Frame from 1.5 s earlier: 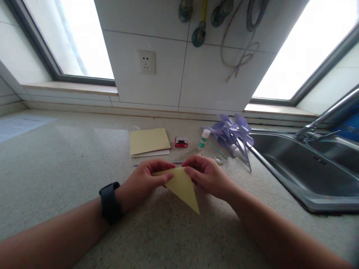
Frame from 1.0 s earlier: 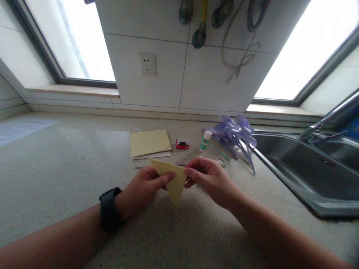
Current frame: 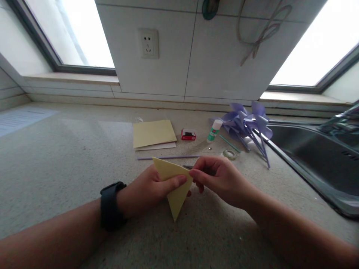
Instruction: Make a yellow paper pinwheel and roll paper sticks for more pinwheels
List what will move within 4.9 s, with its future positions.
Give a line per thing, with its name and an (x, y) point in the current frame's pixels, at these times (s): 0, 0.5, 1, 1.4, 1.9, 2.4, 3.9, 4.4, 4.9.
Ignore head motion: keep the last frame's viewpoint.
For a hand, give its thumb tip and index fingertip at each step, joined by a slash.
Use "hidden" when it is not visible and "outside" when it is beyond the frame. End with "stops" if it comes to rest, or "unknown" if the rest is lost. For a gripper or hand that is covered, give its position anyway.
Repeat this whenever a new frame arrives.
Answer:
yellow pinwheel paper with diagonal cuts: (175, 185) (174, 184) (173, 179) (173, 178) (170, 167) stops
red-handled scissors: (189, 167) (189, 167) (211, 171) (213, 172) (212, 152) (208, 170) stops
left hand: (187, 179)/(191, 183) (186, 179)/(190, 181) (183, 171)/(185, 175) (181, 168)/(183, 178) (180, 164)/(180, 170) (181, 164)/(180, 169) stops
right hand: (185, 173)/(193, 180) (186, 172)/(195, 181) (210, 172)/(217, 173) (217, 175)/(217, 173) (211, 161)/(209, 157) (199, 182)/(213, 175) (197, 182)/(213, 177) (197, 182)/(213, 178) (196, 185)/(212, 179)

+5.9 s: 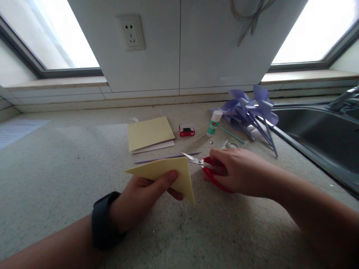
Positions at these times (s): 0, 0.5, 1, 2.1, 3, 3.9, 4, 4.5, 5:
yellow pinwheel paper with diagonal cuts: (169, 171) (170, 169) (173, 172) (177, 183) (179, 173) (184, 158) (183, 159) (182, 158) (178, 151)
red-handled scissors: (209, 167) (211, 162) (218, 161) (255, 214) stops
left hand: (177, 171)/(180, 176) (173, 168)/(179, 167) (174, 168)/(175, 145) (178, 175)/(179, 161) (188, 185)/(192, 162) (174, 166)/(173, 171) (173, 165)/(171, 172) (172, 165)/(169, 171) (163, 162)/(163, 167)
right hand: (207, 172)/(217, 170) (215, 165)/(220, 165) (218, 164)/(221, 159) (219, 158)/(227, 151) (182, 204)/(186, 180) (196, 159)/(196, 163) (196, 158)/(198, 162) (197, 155)/(200, 159) (202, 157)/(218, 144)

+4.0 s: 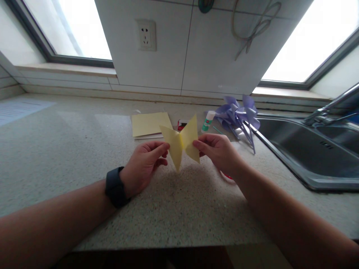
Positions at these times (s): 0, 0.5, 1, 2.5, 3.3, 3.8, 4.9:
yellow pinwheel paper with diagonal cuts: (181, 142) (180, 141) (178, 136) (177, 151) (177, 154) (176, 154) (169, 161)
left hand: (173, 145)/(170, 151) (172, 144)/(169, 150) (166, 141)/(164, 147) (162, 141)/(161, 146) (158, 137)/(165, 138) (157, 135)/(168, 136) (178, 195)/(179, 179)
right hand: (191, 142)/(192, 148) (192, 141)/(194, 146) (196, 144)/(208, 134) (197, 147)/(193, 147) (201, 153)/(194, 155) (199, 154)/(194, 155) (187, 175)/(177, 173)

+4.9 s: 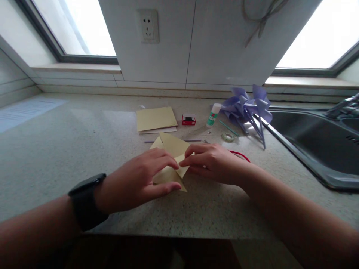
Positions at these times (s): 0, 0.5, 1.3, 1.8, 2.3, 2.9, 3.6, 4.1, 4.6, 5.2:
yellow pinwheel paper with diagonal cuts: (171, 155) (162, 156) (160, 139) (155, 136) (153, 137) (152, 138) (158, 140) (152, 139) stops
left hand: (180, 187)/(181, 173) (191, 218)/(185, 236) (175, 158)/(173, 140) (167, 149)/(167, 135) (169, 149)/(167, 137) (167, 149)/(163, 136) (169, 150)/(172, 145) (167, 151)/(168, 147) (167, 152)/(166, 148) (169, 153)/(166, 149)
right hand: (190, 169)/(180, 167) (187, 152)/(186, 155) (180, 169)/(176, 162) (177, 164)/(176, 162) (175, 154)/(175, 157) (181, 164)/(172, 157) (178, 163)/(176, 166) (175, 156)/(178, 156) (182, 160)/(178, 156) (176, 166)/(176, 163)

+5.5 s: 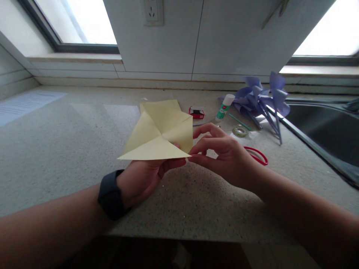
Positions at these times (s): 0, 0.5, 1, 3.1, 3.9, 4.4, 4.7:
red-handled scissors: (255, 154) (255, 154) (255, 154) hidden (202, 149) (200, 150) (200, 153)
left hand: (181, 149)/(179, 141) (186, 157)/(182, 146) (190, 155)/(189, 155) (185, 152)/(181, 157) (188, 155)/(184, 160) (187, 152)/(184, 160) (185, 153)/(181, 161)
right hand: (189, 158)/(190, 159) (185, 150)/(190, 152) (185, 151)/(191, 150) unknown

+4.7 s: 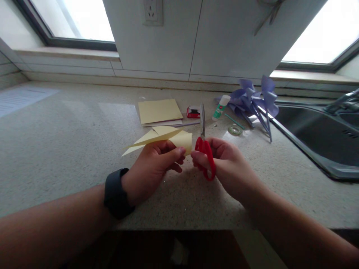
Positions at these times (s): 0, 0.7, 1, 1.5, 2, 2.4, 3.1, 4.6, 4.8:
red-handled scissors: (204, 147) (228, 192) (225, 191) (225, 190) (224, 190) (221, 193) (202, 197) (203, 198) (211, 197)
left hand: (187, 149)/(183, 157) (187, 150)/(183, 159) (188, 151)/(184, 160) (187, 151)/(184, 160) (188, 151)/(184, 161) (186, 149)/(182, 157) (183, 147)/(181, 151) stops
right hand: (189, 157)/(197, 153) (215, 212)/(231, 205) (212, 207)/(229, 202) (211, 207)/(230, 204) (210, 204)/(229, 203) (204, 197)/(225, 208) (188, 197)/(206, 211) (189, 195)/(209, 211) (195, 202)/(218, 215)

